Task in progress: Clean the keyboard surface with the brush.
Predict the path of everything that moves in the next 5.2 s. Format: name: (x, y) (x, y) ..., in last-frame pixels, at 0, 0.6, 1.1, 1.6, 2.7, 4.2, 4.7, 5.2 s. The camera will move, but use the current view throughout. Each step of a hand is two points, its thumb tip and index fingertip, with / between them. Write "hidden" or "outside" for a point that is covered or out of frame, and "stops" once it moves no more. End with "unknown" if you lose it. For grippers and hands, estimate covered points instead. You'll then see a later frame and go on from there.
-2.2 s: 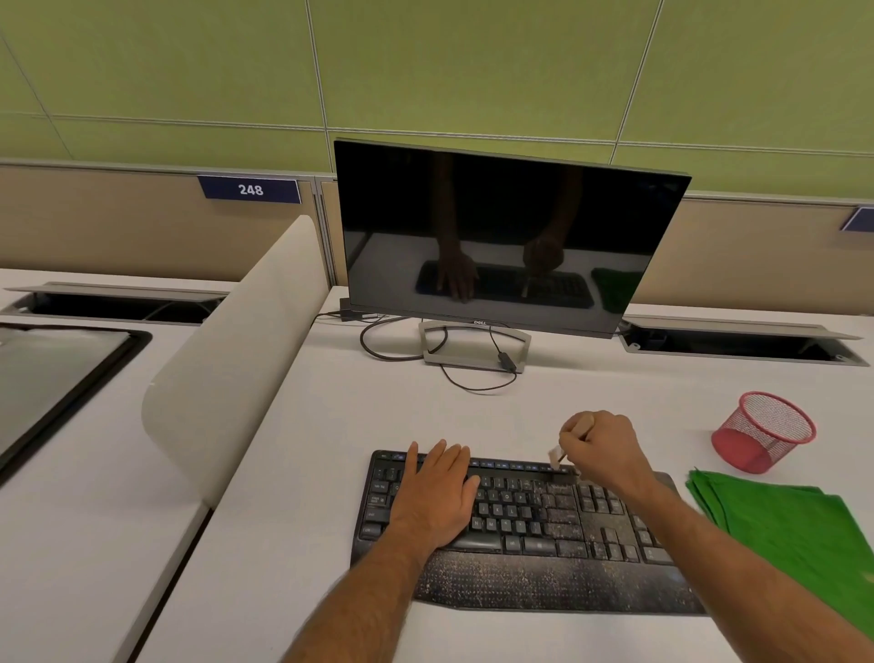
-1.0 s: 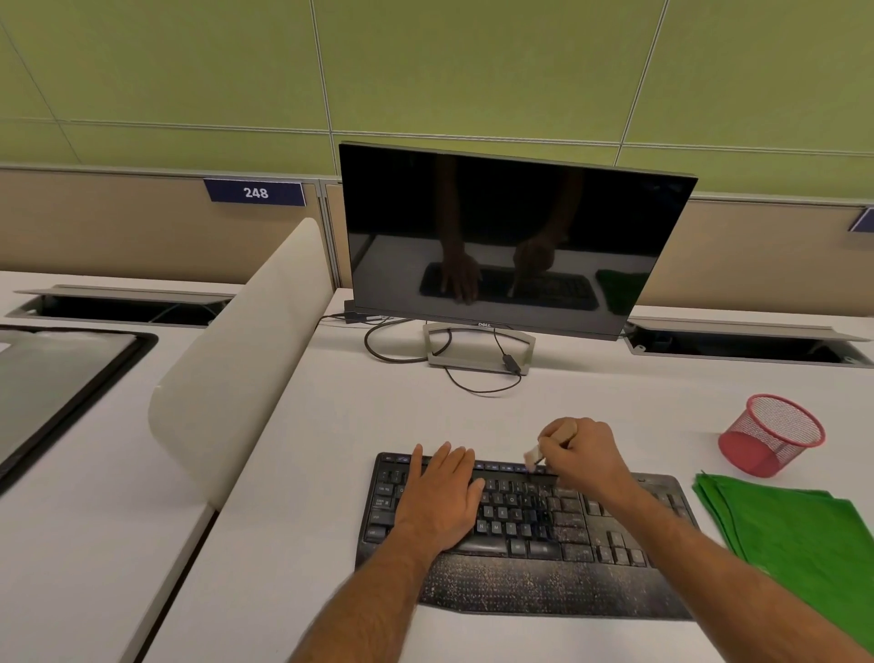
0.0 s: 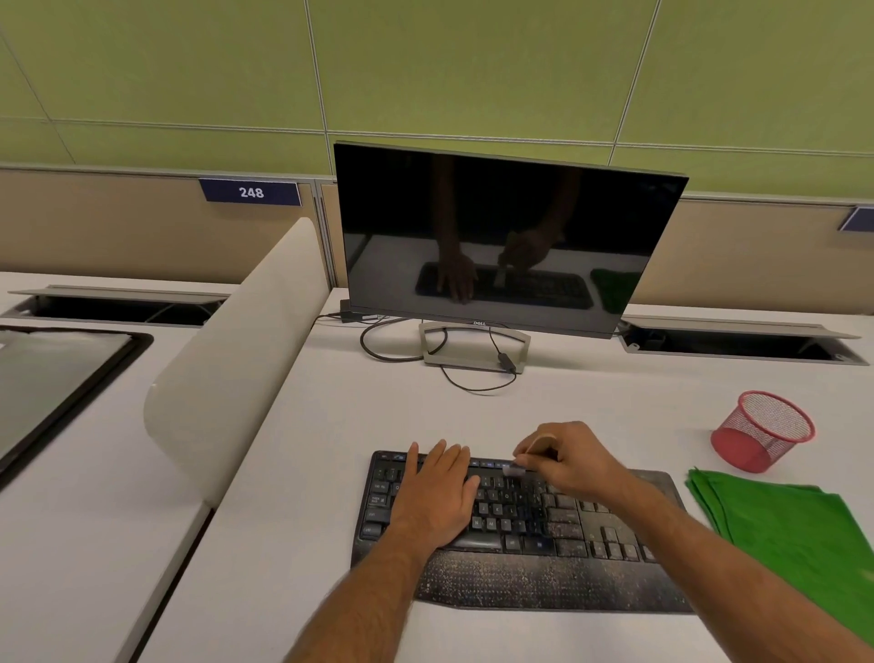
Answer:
small wooden-handled brush: (527, 457) (531, 464) (534, 472) (570, 471) (558, 467) (561, 489) (582, 480) (588, 485)
right hand: (518, 462)/(517, 464) (521, 461)/(522, 471) (527, 475)/(523, 474) (564, 478)/(567, 486) (548, 471)/(545, 473) (550, 493)/(551, 498) (574, 483)/(573, 489) (578, 485)/(582, 495)

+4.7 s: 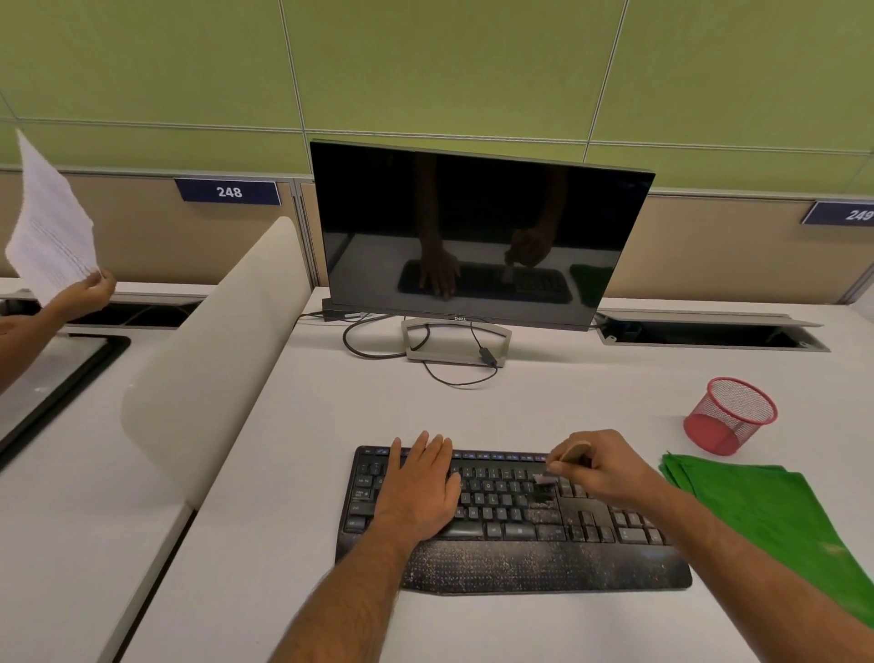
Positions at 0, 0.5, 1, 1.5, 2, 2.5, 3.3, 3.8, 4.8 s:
small wooden-handled brush: (559, 466) (565, 471) (518, 465) (555, 463) (533, 475) (558, 466) (542, 464) (532, 461) (531, 479)
right hand: (552, 470)/(551, 475) (556, 471)/(559, 481) (516, 470)/(508, 467) (547, 462)/(549, 469) (531, 482)/(529, 485) (556, 467)/(554, 478) (547, 459)/(540, 480) (534, 463)/(528, 489) (525, 489)/(522, 492)

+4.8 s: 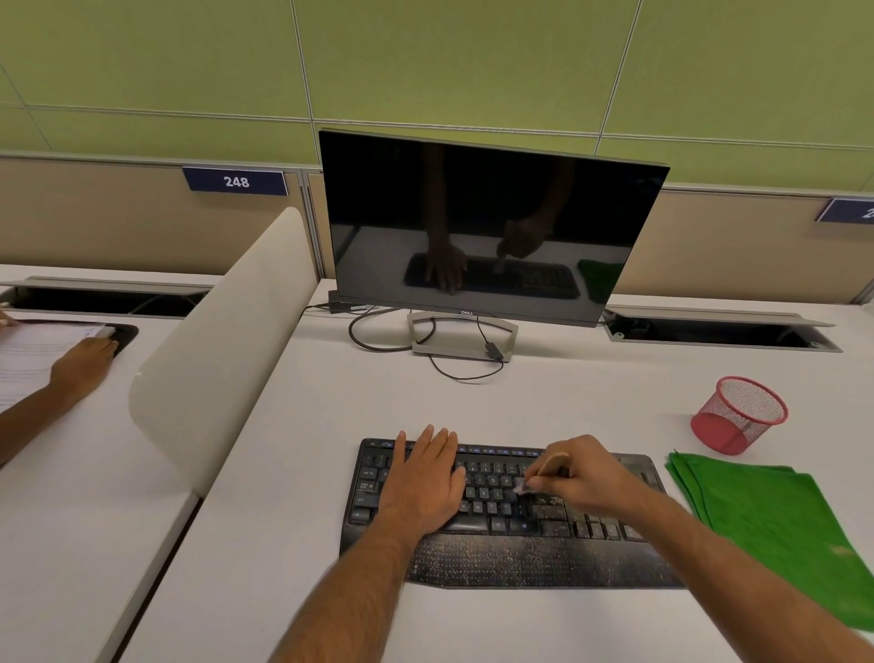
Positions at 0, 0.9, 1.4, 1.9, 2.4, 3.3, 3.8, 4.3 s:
small wooden-handled brush: (537, 474) (567, 473) (573, 485) (561, 486) (561, 495) (576, 513) (581, 501) (534, 479)
right hand: (530, 484)/(528, 488) (559, 481)/(556, 484) (562, 487)/(563, 492) (551, 492)/(548, 494) (549, 498)/(548, 505) (564, 520)/(563, 526) (571, 511)/(569, 516) (534, 481)/(518, 475)

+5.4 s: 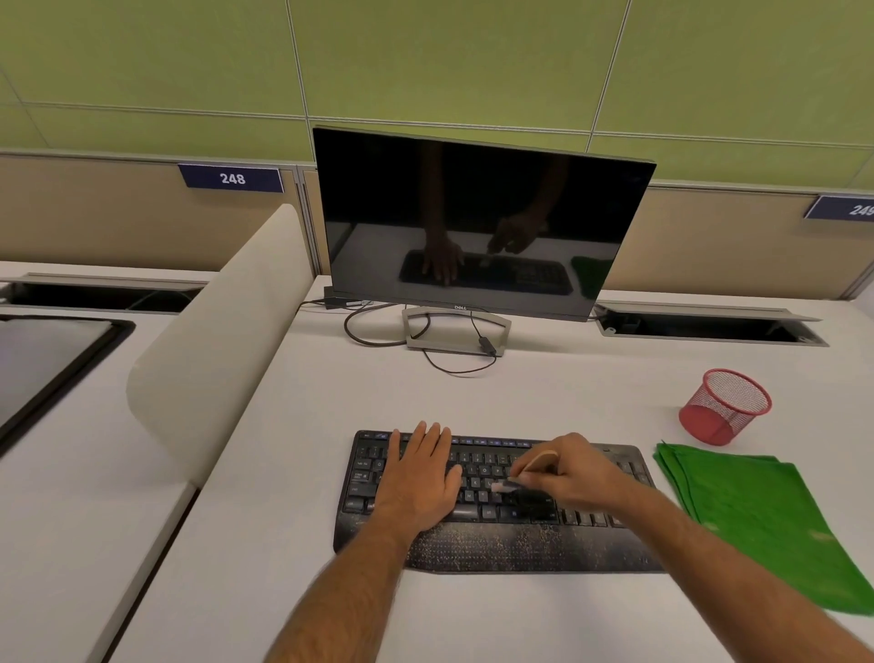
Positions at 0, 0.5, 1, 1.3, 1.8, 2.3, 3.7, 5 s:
small wooden-handled brush: (520, 474) (562, 471) (521, 483) (548, 486) (560, 483) (541, 486) (520, 484) (497, 499)
right hand: (522, 478)/(512, 479) (558, 472)/(572, 482) (520, 488)/(510, 486) (550, 490)/(542, 493) (560, 491)/(551, 497) (540, 488)/(542, 514) (526, 481)/(523, 505) (497, 497)/(485, 509)

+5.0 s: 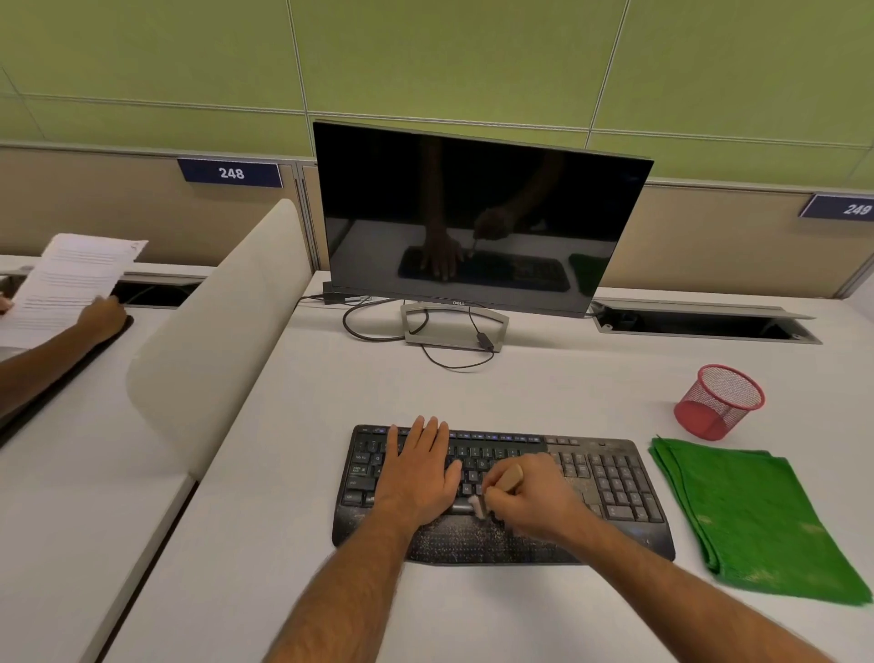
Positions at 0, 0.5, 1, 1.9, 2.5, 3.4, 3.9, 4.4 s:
small wooden-handled brush: (494, 491) (536, 483) (564, 482) (570, 489) (586, 431) (564, 416) (599, 420) (557, 418)
left hand: (456, 457)/(442, 418) (459, 457)/(444, 419) (474, 463)/(459, 422) (487, 460)/(471, 420) (500, 457)/(484, 419) (511, 452)/(494, 419) stops
right hand: (494, 488)/(482, 501) (530, 487)/(521, 490) (555, 491)/(549, 494) (562, 490)/(558, 493) (576, 434)/(575, 434) (557, 419)/(554, 419) (598, 422)/(594, 425) (569, 411)/(565, 424)

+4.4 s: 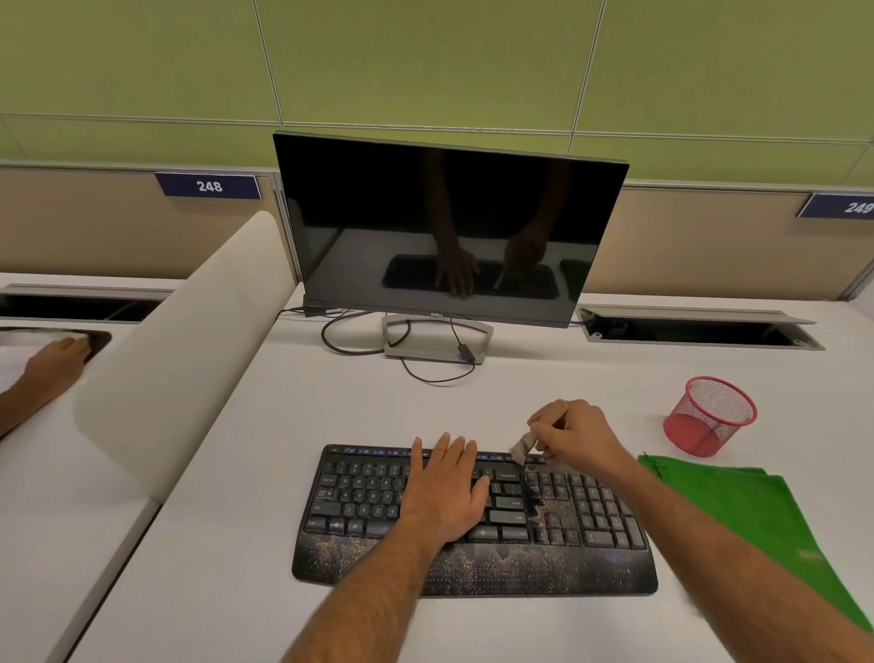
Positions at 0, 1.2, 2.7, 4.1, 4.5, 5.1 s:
small wooden-handled brush: (531, 437) (574, 444) (550, 444) (535, 451) (547, 450) (550, 472)
right hand: (544, 430)/(539, 444) (570, 450)/(567, 456) (557, 439)/(559, 460) (536, 447)/(529, 467) (557, 448)/(549, 471) (553, 465)/(551, 488)

